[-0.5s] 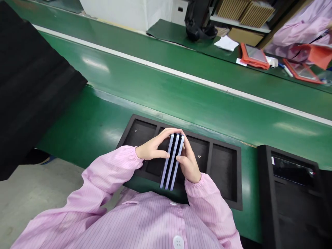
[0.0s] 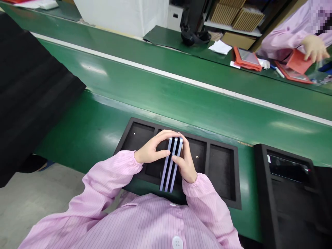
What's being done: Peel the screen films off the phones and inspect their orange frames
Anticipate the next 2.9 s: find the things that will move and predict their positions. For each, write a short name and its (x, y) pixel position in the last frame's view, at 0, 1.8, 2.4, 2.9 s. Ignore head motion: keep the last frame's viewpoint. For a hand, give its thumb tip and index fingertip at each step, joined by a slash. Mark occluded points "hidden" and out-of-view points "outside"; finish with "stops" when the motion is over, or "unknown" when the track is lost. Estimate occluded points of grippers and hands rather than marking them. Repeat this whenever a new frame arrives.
bunch of three phones: (171, 164) (175, 180) (176, 165) (175, 155)
left hand: (172, 154)/(181, 135) (182, 205)/(187, 155) (176, 221)/(182, 237) (167, 158)/(164, 135)
right hand: (171, 154)/(178, 134) (161, 194)/(179, 145) (170, 175)/(169, 151) (162, 155)/(179, 133)

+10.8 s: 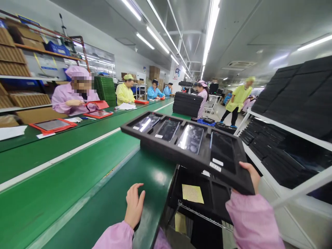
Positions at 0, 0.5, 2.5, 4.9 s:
black foam tray of face-up phones: (181, 137) (180, 128) (177, 128) hidden
stack of black foam phone trays: (174, 156) (174, 156) (178, 145) hidden
left hand: (142, 192)/(143, 186) (147, 193)/(149, 188) (160, 147)/(157, 142) unknown
right hand: (237, 163)/(234, 162) (214, 133)/(211, 135) unknown

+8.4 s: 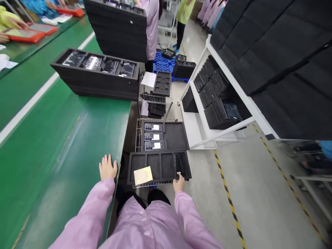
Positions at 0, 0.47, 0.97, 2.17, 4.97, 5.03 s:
black foam tray with one phone: (160, 167) (159, 166) (164, 175) (168, 143) (170, 138) (171, 138)
yellow sticker sheet: (143, 175) (143, 175) (145, 180) (113, 179) (143, 144) (144, 144)
black foam tray with three face-down phones: (165, 136) (165, 136) (165, 136) (165, 136) (167, 122) (168, 122)
left hand: (115, 160)/(110, 155) (121, 193)/(115, 185) (144, 187)/(141, 177) (112, 181)/(112, 182) (141, 136)/(143, 137) (142, 136)/(143, 138)
right hand: (174, 174)/(176, 172) (187, 173)/(189, 173) (190, 185)/(190, 186) (195, 152)/(194, 153) (189, 142)/(189, 143) (190, 142)/(190, 144)

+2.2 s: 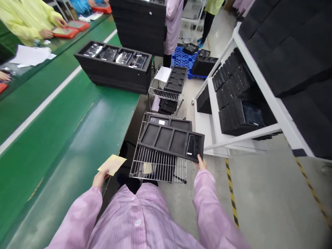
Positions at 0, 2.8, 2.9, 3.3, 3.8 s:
yellow sticker sheet: (113, 165) (146, 138) (147, 138) (146, 140) (139, 147)
left hand: (110, 166)/(110, 167) (145, 129)/(146, 131) (145, 130)/(147, 132) (145, 132)/(146, 133) (138, 137)/(141, 139)
right hand: (199, 156)/(198, 156) (195, 143)/(195, 145) (195, 144)/(195, 146) (195, 146)/(194, 149) (194, 152)/(195, 154)

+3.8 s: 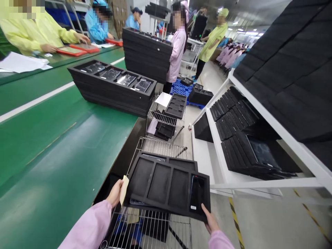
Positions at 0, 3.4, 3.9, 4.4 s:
empty black foam tray: (155, 228) hidden hidden (152, 212)
black foam tray with one phone: (169, 187) (164, 159) stops
yellow sticker sheet: (124, 190) (104, 242) (102, 243) outside
black foam tray with three face-down phones: (169, 162) (160, 179) stops
left hand: (126, 175)/(129, 178) (92, 248)/(90, 248) (92, 243)/(94, 240) (97, 234)/(99, 236)

